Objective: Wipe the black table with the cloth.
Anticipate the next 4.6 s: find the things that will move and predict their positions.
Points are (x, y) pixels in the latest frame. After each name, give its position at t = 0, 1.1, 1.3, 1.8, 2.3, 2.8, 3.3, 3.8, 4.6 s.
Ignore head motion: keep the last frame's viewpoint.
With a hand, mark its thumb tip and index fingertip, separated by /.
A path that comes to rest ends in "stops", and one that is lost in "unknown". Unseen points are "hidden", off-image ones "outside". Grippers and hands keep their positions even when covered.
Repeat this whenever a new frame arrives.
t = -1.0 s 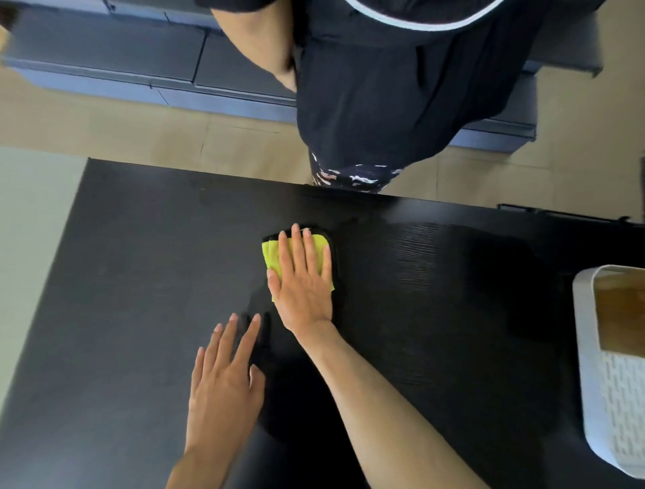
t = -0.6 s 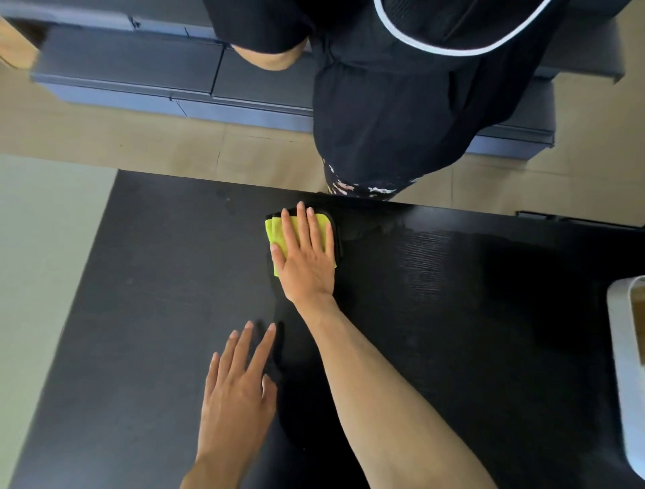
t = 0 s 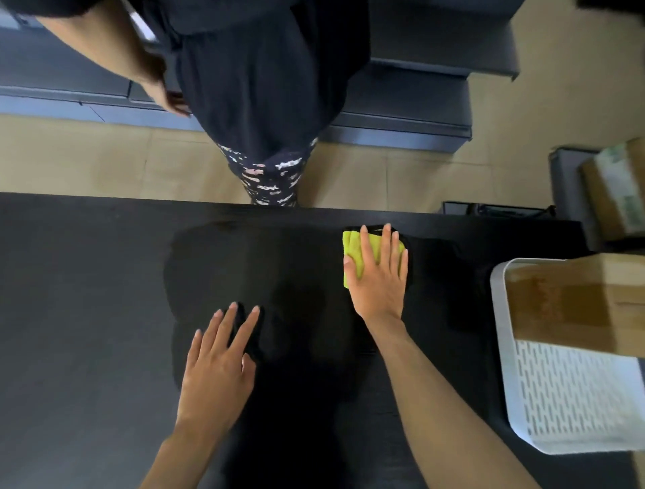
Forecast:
yellow-green cloth with black trim: (374, 255) (382, 227) (336, 225) (227, 219) (181, 268) (173, 354) (171, 458) outside outside
left hand: (242, 363)/(249, 311) (276, 350)/(280, 300) (249, 356)/(250, 305) (157, 389)/(155, 340) (105, 427)/(98, 375) (104, 470)/(101, 417) outside/(119, 477) outside outside
right hand: (351, 257)/(369, 228) (356, 227)/(369, 201) (309, 228)/(322, 199) (201, 229)/(208, 197) (162, 289)/(157, 251) (173, 380)/(145, 350) (175, 488)/(139, 463) outside outside

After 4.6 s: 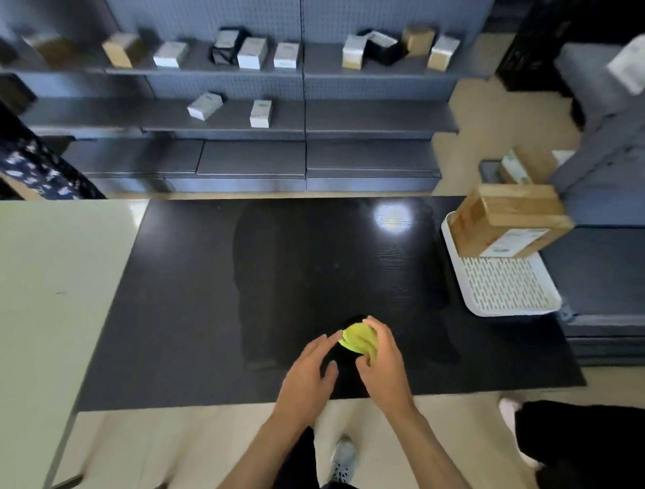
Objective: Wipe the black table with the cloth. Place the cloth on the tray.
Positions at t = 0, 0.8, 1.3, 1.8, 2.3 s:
yellow-green cloth with black trim: (359, 339) (362, 289) (397, 273) (480, 276) (516, 284)
left hand: (333, 364)/(342, 330) (360, 277)/(369, 260) (398, 261)/(410, 245) (462, 265)/(476, 251) (504, 281)/(511, 269)
right hand: (366, 360)/(363, 320) (381, 289)/(388, 272) (414, 276)/(407, 271) (497, 283)/(495, 267) (532, 292)/(522, 272)

